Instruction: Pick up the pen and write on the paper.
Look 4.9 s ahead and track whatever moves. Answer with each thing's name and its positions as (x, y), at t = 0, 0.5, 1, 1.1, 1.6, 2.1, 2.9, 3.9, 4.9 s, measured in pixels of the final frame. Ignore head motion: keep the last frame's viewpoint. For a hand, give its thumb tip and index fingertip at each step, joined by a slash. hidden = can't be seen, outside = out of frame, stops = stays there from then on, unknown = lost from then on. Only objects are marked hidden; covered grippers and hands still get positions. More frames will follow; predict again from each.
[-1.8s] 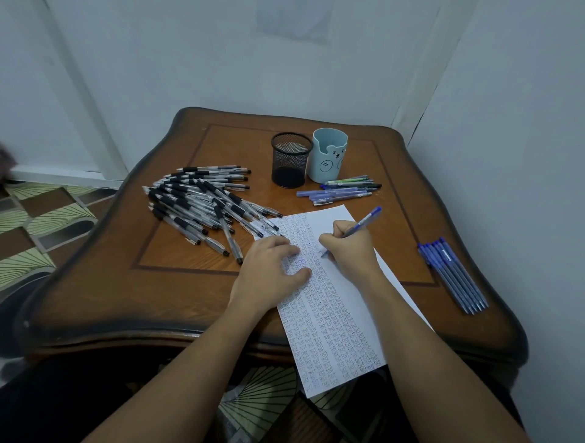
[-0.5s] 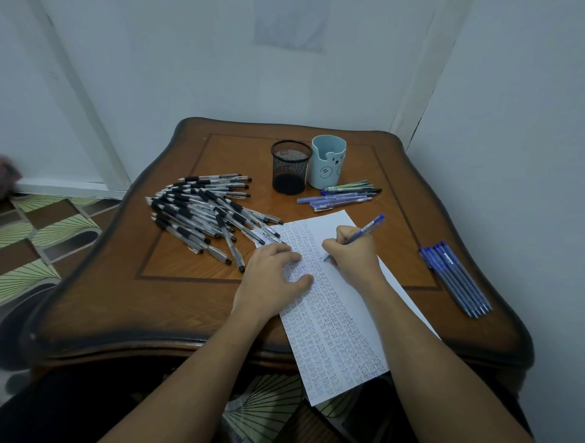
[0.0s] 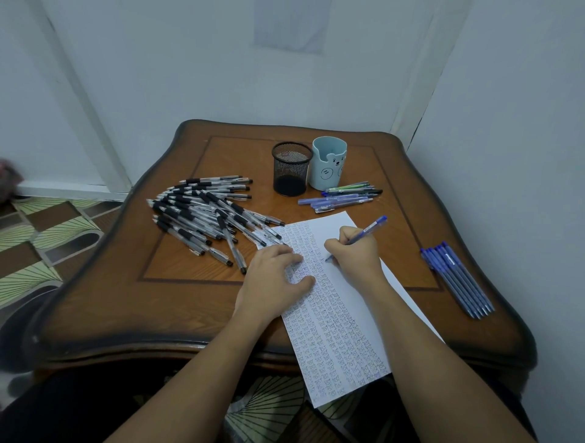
blue ballpoint pen: (358, 237) (362, 229) (348, 233) (347, 233) (308, 231) (125, 230) hidden hidden hidden
clear white pen: (345, 206) (345, 206) (345, 206) (345, 206) (345, 206) (345, 206) (345, 206) (335, 208) (373, 231)
clear pen cap: (324, 209) (324, 209) (324, 209) (324, 209) (324, 209) (324, 209) (324, 209) (323, 210) (356, 231)
left hand: (314, 272)/(303, 249) (313, 272)/(302, 250) (313, 271)/(303, 248) (313, 272)/(303, 248) (290, 262)/(287, 234) (94, 267)/(82, 235) (15, 265)/outside (308, 267)/(302, 244) (300, 271)/(294, 245)
right hand: (330, 245)/(343, 250) (360, 209)/(347, 225) (342, 215)/(335, 226) (339, 215)/(333, 227) (303, 236)/(306, 238) (128, 244)/(134, 248) (60, 243)/(55, 226) (340, 211)/(329, 203) (373, 229)/(373, 209)

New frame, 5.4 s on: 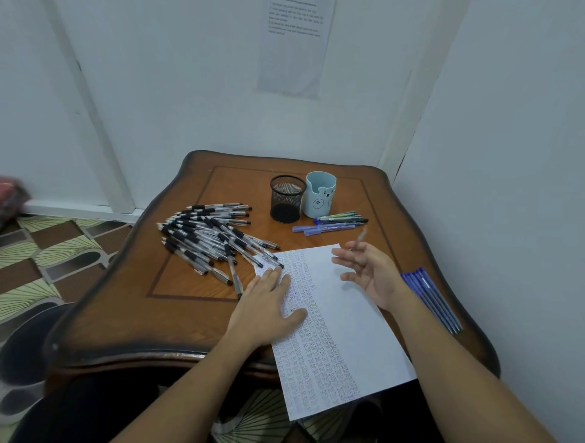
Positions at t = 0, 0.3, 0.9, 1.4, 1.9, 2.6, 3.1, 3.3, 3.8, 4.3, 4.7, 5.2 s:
clear white pen: (358, 248) (359, 270) (345, 264) (343, 269) (343, 268) (345, 268) (345, 268) (346, 267) (346, 268) (346, 268) (369, 261) (359, 261)
right hand: (352, 252)/(344, 247) (337, 255)/(331, 259) (321, 268)/(333, 277) (317, 272)/(332, 281) (319, 272)/(333, 280) (321, 274)/(336, 281) (321, 273)/(333, 280) (321, 274)/(334, 281) (323, 272)/(335, 280) (323, 272)/(334, 280) (352, 237)/(340, 255) (351, 260)/(344, 255)

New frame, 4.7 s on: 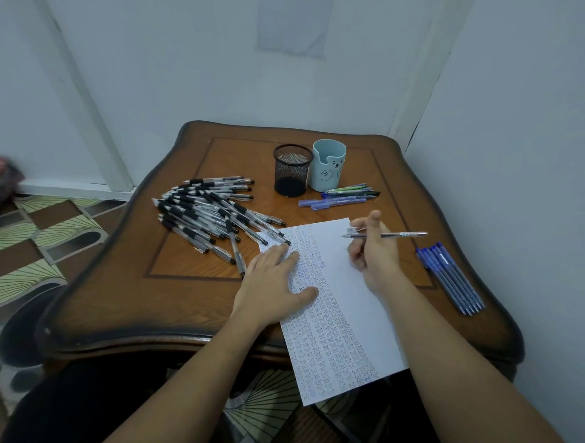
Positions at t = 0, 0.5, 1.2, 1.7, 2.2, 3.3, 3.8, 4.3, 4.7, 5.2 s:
clear white pen: (385, 235) (372, 234) (347, 265) (354, 263) (331, 257) (393, 238) (470, 269) (466, 265) (463, 261) (463, 261)
clear pen cap: (353, 230) (353, 229) (298, 261) (298, 260) (296, 257) (364, 221) (447, 249) stops
left hand: (317, 284)/(297, 243) (318, 282)/(301, 244) (292, 262)/(296, 255) (294, 261)/(299, 257) (286, 258)/(295, 261) (314, 287)/(302, 251) (314, 288)/(307, 263) (314, 290)/(308, 258) (313, 283)/(306, 252) (312, 283)/(306, 252)
right hand: (367, 209)/(352, 229) (364, 235)/(356, 229) (311, 252)/(307, 247) (322, 262)/(327, 261) (322, 254)/(309, 252) (396, 251)/(388, 243) (468, 280)/(465, 271) (435, 258)/(441, 241) (354, 216)/(344, 202) (330, 205)/(326, 202)

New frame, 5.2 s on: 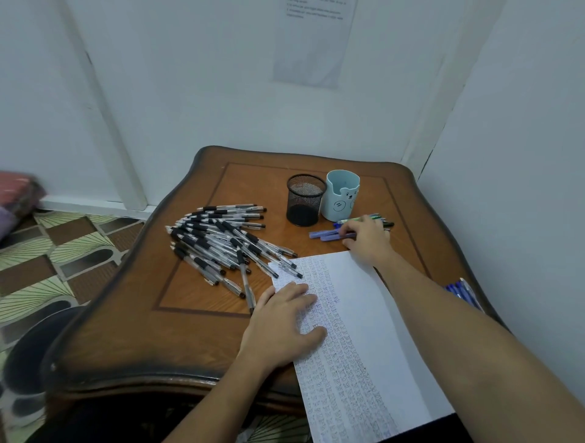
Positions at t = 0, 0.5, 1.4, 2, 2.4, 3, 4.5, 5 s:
light blue pen: (345, 236) (375, 250) (419, 287) (385, 263) (380, 287) (374, 282) stops
light blue pen cap: (329, 238) (362, 242) (363, 272) stops
right hand: (343, 237)/(339, 234) (368, 246)/(368, 253) (400, 271)/(394, 237) (366, 258)/(347, 263) (344, 279)/(349, 284) (346, 285)/(360, 294) stops

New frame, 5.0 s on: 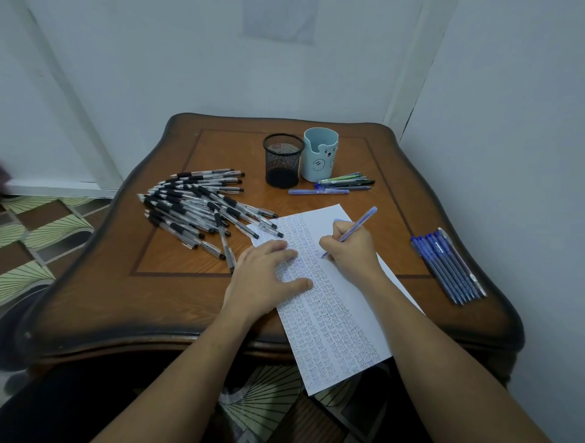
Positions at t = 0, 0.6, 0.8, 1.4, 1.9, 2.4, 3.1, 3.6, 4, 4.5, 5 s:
light blue pen: (351, 230) (353, 229) (372, 222) (362, 232) (345, 251) (361, 245) (318, 246) (310, 240) (313, 256) (449, 231) (465, 254)
light blue pen cap: (338, 222) (338, 222) (338, 222) (336, 229) (296, 258) (296, 252) (286, 248) (277, 245) (289, 254) (431, 209) (451, 234)
left hand: (313, 276)/(297, 244) (313, 276)/(297, 245) (312, 275)/(297, 245) (308, 265)/(295, 231) (290, 262)/(292, 253) (286, 253)/(289, 251) (270, 249)/(276, 242) (269, 247)/(274, 246) (280, 252)/(285, 252) (312, 288)/(300, 253) (312, 287)/(296, 244)
right hand: (325, 241)/(344, 245) (328, 237)/(343, 244) (348, 202)/(345, 224) (337, 228)/(340, 228) (306, 245)/(308, 239) (339, 247)/(339, 244) (317, 234)/(291, 240) (321, 237)/(327, 234) (321, 256)/(311, 250) (450, 238)/(445, 233) (467, 255)/(465, 251)

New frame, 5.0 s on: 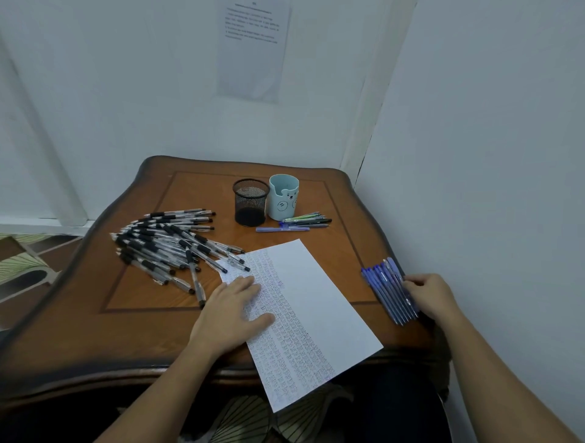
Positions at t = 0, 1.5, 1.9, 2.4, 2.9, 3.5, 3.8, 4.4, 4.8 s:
light blue pen: (282, 229) (276, 277) (268, 294) (304, 272) (328, 269) (314, 242) (313, 260) (309, 262) (309, 262)
light blue pen cap: (265, 229) (261, 275) (262, 296) (292, 269) (310, 267) (308, 267) hidden hidden hidden
left hand: (274, 314)/(261, 277) (263, 293)/(254, 260) (259, 295)/(262, 289) (270, 304)/(256, 274) (269, 307)/(257, 279) (268, 305)/(258, 276) (269, 304)/(260, 273) (272, 302)/(258, 273) (279, 311)/(259, 273)
right hand: (405, 282)/(404, 279) (282, 278)/(273, 275) (274, 292)/(270, 290) (299, 272)/(293, 269) (317, 262)/(331, 272) (316, 248)/(305, 249) (298, 249)/(291, 252) (284, 270)/(296, 275) (286, 270)/(297, 275)

